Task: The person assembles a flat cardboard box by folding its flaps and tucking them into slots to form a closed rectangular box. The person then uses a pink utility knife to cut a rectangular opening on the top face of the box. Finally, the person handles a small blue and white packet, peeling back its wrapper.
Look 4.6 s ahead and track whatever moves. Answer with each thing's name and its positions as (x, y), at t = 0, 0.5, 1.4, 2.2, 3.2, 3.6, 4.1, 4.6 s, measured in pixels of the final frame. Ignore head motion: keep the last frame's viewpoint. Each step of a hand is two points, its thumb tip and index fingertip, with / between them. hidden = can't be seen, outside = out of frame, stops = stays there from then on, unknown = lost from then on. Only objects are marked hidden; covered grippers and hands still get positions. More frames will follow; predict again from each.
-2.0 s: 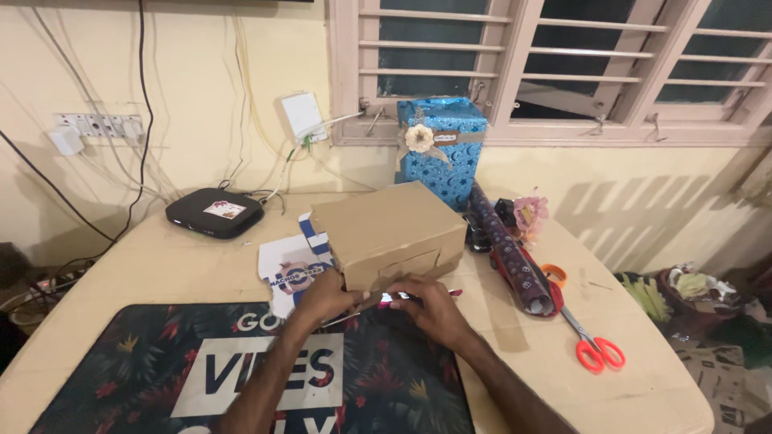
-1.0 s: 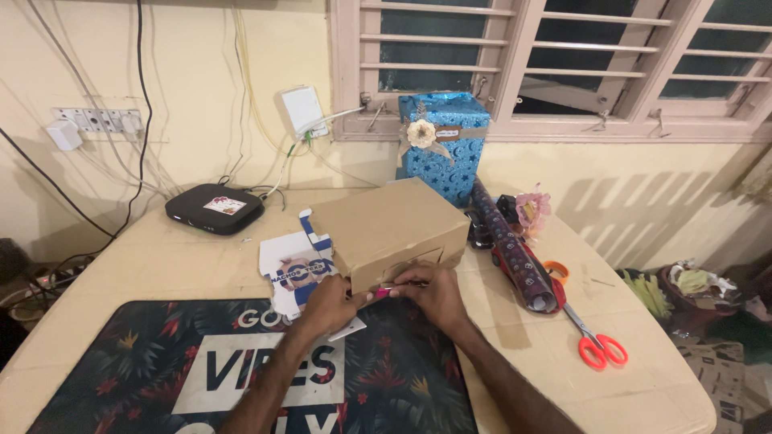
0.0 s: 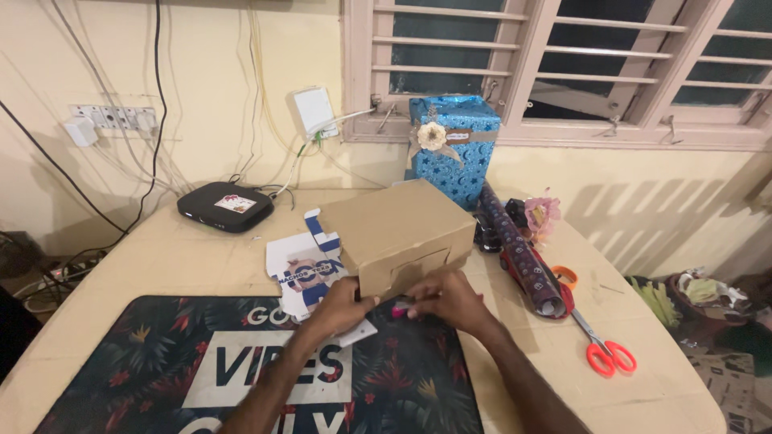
pink and silver utility knife: (408, 309) (405, 305) (404, 294) (397, 268) stops
left hand: (376, 298)/(376, 291) (374, 298)/(373, 287) (377, 298)/(377, 291) (324, 308)/(332, 291) (345, 280)/(330, 235) (347, 296)/(362, 234) (346, 282)/(335, 250) (353, 278)/(348, 258)
right hand: (414, 309)/(413, 294) (408, 311)/(409, 297) (401, 298)/(401, 284) (371, 286)/(387, 246) (375, 269)/(381, 245) stops

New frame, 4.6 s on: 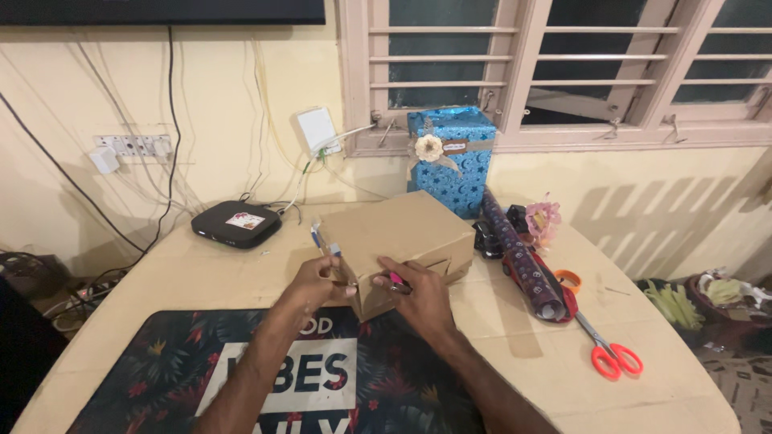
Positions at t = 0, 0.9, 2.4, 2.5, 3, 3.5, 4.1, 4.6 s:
brown cardboard box: (394, 245) (395, 245) (399, 242) (398, 241) (394, 240) (396, 242) (412, 245) (415, 245)
pink and silver utility knife: (397, 281) (389, 275) (380, 284) (378, 283) (378, 273) (380, 269) (412, 331) (442, 301)
left hand: (355, 291)/(350, 272) (358, 294)/(323, 265) (352, 295)/(354, 280) (352, 293)/(353, 278) (353, 295)/(354, 275) (362, 297)/(359, 277) (393, 286)/(391, 281) (406, 292)/(399, 280)
right hand: (376, 281)/(381, 256) (372, 278)/(377, 255) (374, 300)/(370, 288) (371, 296)/(366, 287) (372, 289)/(360, 270) (377, 279)/(380, 262) (419, 298)/(420, 294) (434, 294)/(439, 284)

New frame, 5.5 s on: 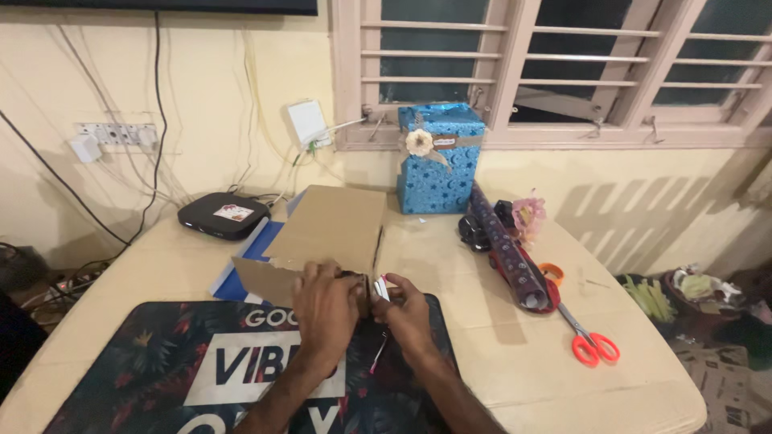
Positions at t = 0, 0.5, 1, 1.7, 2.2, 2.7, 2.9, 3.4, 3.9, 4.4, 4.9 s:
brown cardboard box: (323, 241) (333, 238) (336, 237) (336, 237) (337, 237) (338, 237) (337, 237) (338, 239) (337, 236) stops
pink and silver utility knife: (382, 313) (396, 310) (400, 303) (395, 305) (394, 304) (396, 305) (396, 305) (391, 306) (410, 308) (400, 309) (397, 308)
left hand: (355, 290)/(354, 283) (373, 285)/(375, 276) (375, 281)/(381, 272) stops
right hand: (377, 300)/(385, 280) (389, 293)/(396, 276) (393, 286)/(400, 269) (393, 287)/(399, 273) (392, 286)/(399, 270) (393, 287)/(401, 269) (394, 286)/(399, 266) (386, 290)/(394, 269) (406, 291)/(416, 275) (396, 294)/(400, 274) (392, 290)/(397, 274)

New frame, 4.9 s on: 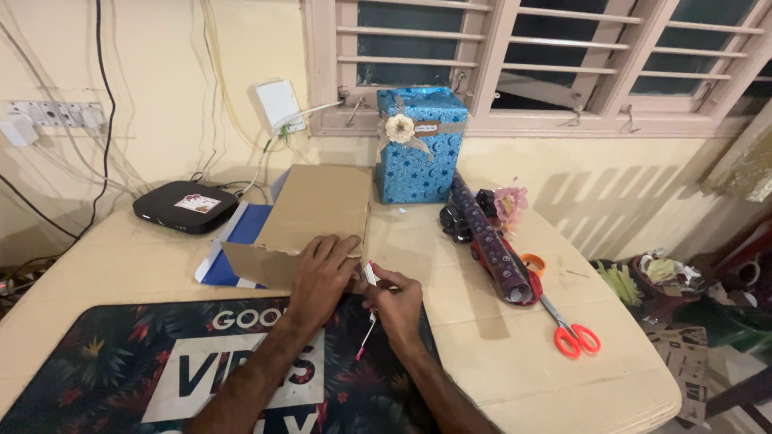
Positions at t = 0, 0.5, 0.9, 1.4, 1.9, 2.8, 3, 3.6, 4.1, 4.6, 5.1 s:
pink and silver utility knife: (370, 305) (364, 305) (384, 302) (371, 310) (367, 312) (366, 309) (364, 318) (348, 340) stops
left hand: (351, 277)/(354, 259) (351, 272)/(351, 259) (344, 273)/(348, 256) (346, 276)/(349, 256) (349, 273)/(352, 258) (348, 274)/(351, 259) (332, 268)/(335, 259) (317, 272)/(314, 269) (399, 270)/(399, 268) (402, 260)/(404, 257) (404, 262)/(405, 258)
right hand: (365, 284)/(370, 266) (358, 290)/(367, 271) (380, 288)/(388, 268) (365, 294)/(372, 272) (358, 293)/(363, 276) (354, 294)/(360, 286) (359, 301)/(382, 271) (380, 279)/(387, 267) (500, 173)/(503, 170) (495, 189)/(488, 188) (493, 202)/(484, 198)

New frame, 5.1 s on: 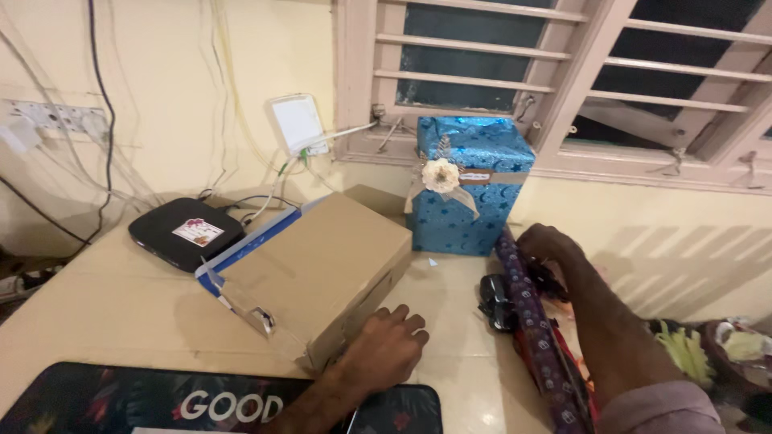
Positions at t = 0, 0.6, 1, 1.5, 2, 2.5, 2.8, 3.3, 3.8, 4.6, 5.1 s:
small blue and white packet: hidden hidden hidden hidden (391, 350) (377, 402) (377, 401) (372, 408) (376, 409) (377, 415) (373, 417)
flat blue and white card pack: hidden (518, 250) (511, 254) (530, 263) stops
left hand: (411, 351)/(414, 345) (411, 353)/(412, 349) (411, 352)/(413, 348) (415, 348)/(415, 346) (385, 323)/(399, 322) (380, 392)/(387, 372) (382, 401)/(382, 382) (389, 419)/(389, 402) (380, 424)/(392, 398) (373, 398)/(385, 410) (371, 399)/(380, 390)
right hand: (525, 254)/(514, 246) (537, 280)/(532, 273) (518, 260)/(529, 261) (511, 236)/(532, 223) (393, 377)/(388, 316) outside/(382, 381) outside/(380, 377) (394, 407)/(393, 398) (404, 399)/(393, 393) (392, 420)/(389, 402) (388, 423)/(380, 403)

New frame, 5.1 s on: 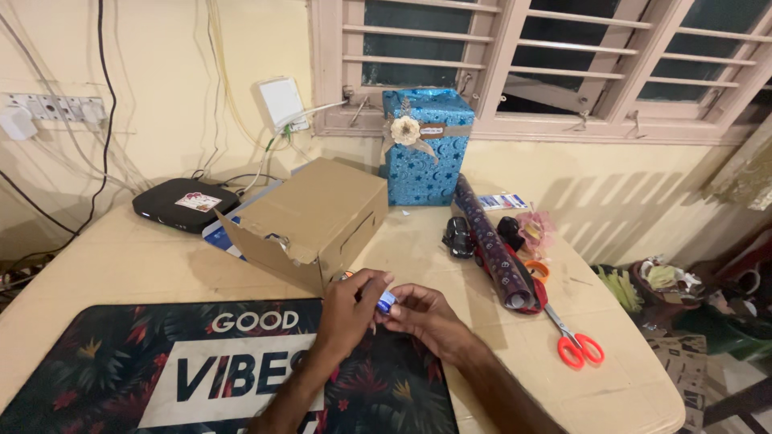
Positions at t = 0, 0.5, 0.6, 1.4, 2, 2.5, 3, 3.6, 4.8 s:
pink and silver utility knife: (350, 347) (350, 347) (350, 347) (350, 347) hidden hidden hidden hidden (358, 303)
small blue and white packet: (385, 301) (376, 296) (377, 294) (390, 291) (391, 293) (392, 294) (396, 298) (393, 292) (559, 291)
left hand: (384, 280)/(389, 279) (369, 272)/(377, 282) (367, 271)/(375, 282) (383, 287)/(388, 288) (391, 292)/(396, 293) (396, 295)/(400, 287) (393, 296)/(396, 281) (389, 289)/(393, 280) (368, 326)/(348, 312)
right hand: (396, 309)/(388, 298) (397, 303)/(391, 297) (397, 299)/(393, 296) (409, 289)/(403, 294) (407, 290)/(405, 288) (413, 291)/(409, 299) (409, 296)/(402, 288) (391, 306)/(392, 286) (470, 252)/(464, 244)

